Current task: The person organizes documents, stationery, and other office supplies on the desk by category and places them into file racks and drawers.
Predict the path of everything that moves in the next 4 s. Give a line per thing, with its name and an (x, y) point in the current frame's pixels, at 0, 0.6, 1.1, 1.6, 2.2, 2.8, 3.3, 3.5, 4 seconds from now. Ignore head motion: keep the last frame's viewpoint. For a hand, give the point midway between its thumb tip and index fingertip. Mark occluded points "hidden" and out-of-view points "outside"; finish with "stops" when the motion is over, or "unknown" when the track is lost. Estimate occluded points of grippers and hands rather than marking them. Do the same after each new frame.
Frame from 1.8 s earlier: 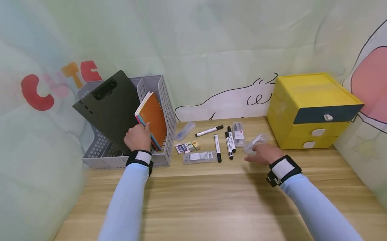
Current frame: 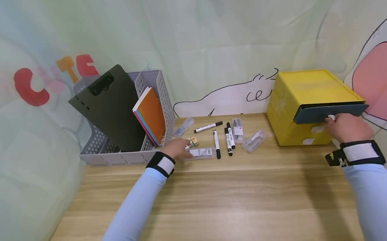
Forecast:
dark blue drawer: (330, 112) hidden hidden (342, 129) stops
purple and white eraser: hidden hidden hidden hidden hidden hidden hidden (197, 143) (222, 150)
left hand: (185, 150) (182, 146) (178, 141) unknown

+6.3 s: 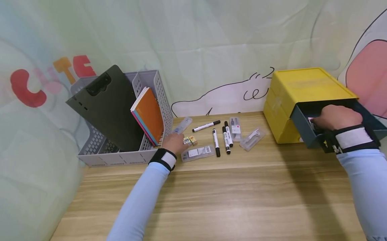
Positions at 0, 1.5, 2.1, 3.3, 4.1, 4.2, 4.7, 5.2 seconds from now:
purple and white eraser: hidden hidden (187, 138) (230, 147) (267, 113) (275, 109) (324, 110) hidden
left hand: (179, 143) (176, 149) (181, 141) (216, 151) (181, 137) stops
right hand: (312, 120) (238, 153) (235, 155) (223, 153) (260, 121) (269, 117) (318, 117) unknown

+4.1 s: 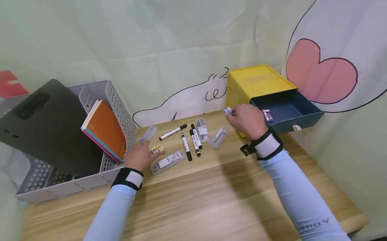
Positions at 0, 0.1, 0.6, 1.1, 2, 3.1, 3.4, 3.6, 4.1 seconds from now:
purple and white eraser: (228, 111) (235, 107) (274, 102) hidden hidden (275, 115) stops
yellow and black eraser: (155, 150) (155, 150) (155, 150) (155, 150) (155, 150) (156, 151) (166, 150) (174, 150) (195, 149)
left hand: (148, 148) (148, 147) (146, 146) (147, 148) (148, 149) (147, 154) (153, 149) (163, 148) (186, 157)
right hand: (223, 119) (230, 115) (271, 109) unknown

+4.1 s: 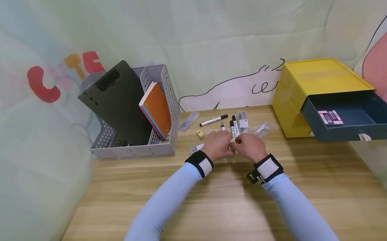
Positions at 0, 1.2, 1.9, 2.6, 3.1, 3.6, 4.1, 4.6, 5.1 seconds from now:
yellow and black eraser: (233, 141) (245, 135) (285, 104) (343, 107) (343, 110) (342, 113) (342, 116) stops
left hand: (223, 147) (212, 137) (187, 134) (187, 134) (187, 134) (188, 135) (191, 136) stops
right hand: (225, 145) (238, 140) (277, 112) (339, 104) unknown

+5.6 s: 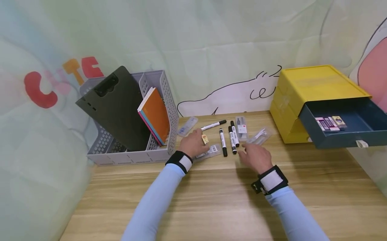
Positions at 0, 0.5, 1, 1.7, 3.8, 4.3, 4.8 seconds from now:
dark blue drawer: (346, 124) (346, 124) (346, 124) (346, 124) (346, 124) (341, 118) (339, 115)
yellow-orange eraser: (205, 139) (229, 148) (234, 151) (251, 141) (339, 120) stops
left hand: (197, 141) (220, 152) (224, 154) (200, 144) (191, 143) stops
right hand: (233, 148) (226, 152) (226, 156) (243, 146) unknown

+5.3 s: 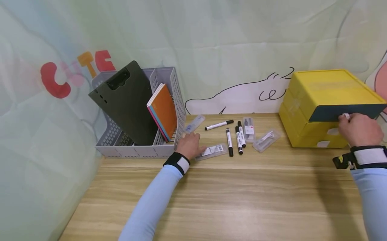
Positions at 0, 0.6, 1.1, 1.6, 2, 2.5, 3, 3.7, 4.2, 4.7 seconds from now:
yellow drawer: (323, 129) (325, 129) (339, 135) (346, 144) (347, 147) stops
clear plastic case with barcode label: (212, 151) (212, 151) (212, 151) (212, 151) (212, 151) (212, 151) (214, 150) (213, 148) (231, 153) (234, 156)
left hand: (194, 143) (194, 144) (195, 144) (195, 144) (196, 144) (197, 146) (200, 151) (197, 152) (215, 152) (222, 152)
right hand: (335, 123) (324, 132) (334, 146) (346, 159) (352, 165) (357, 156) (285, 140) (251, 161) (236, 155) (236, 161)

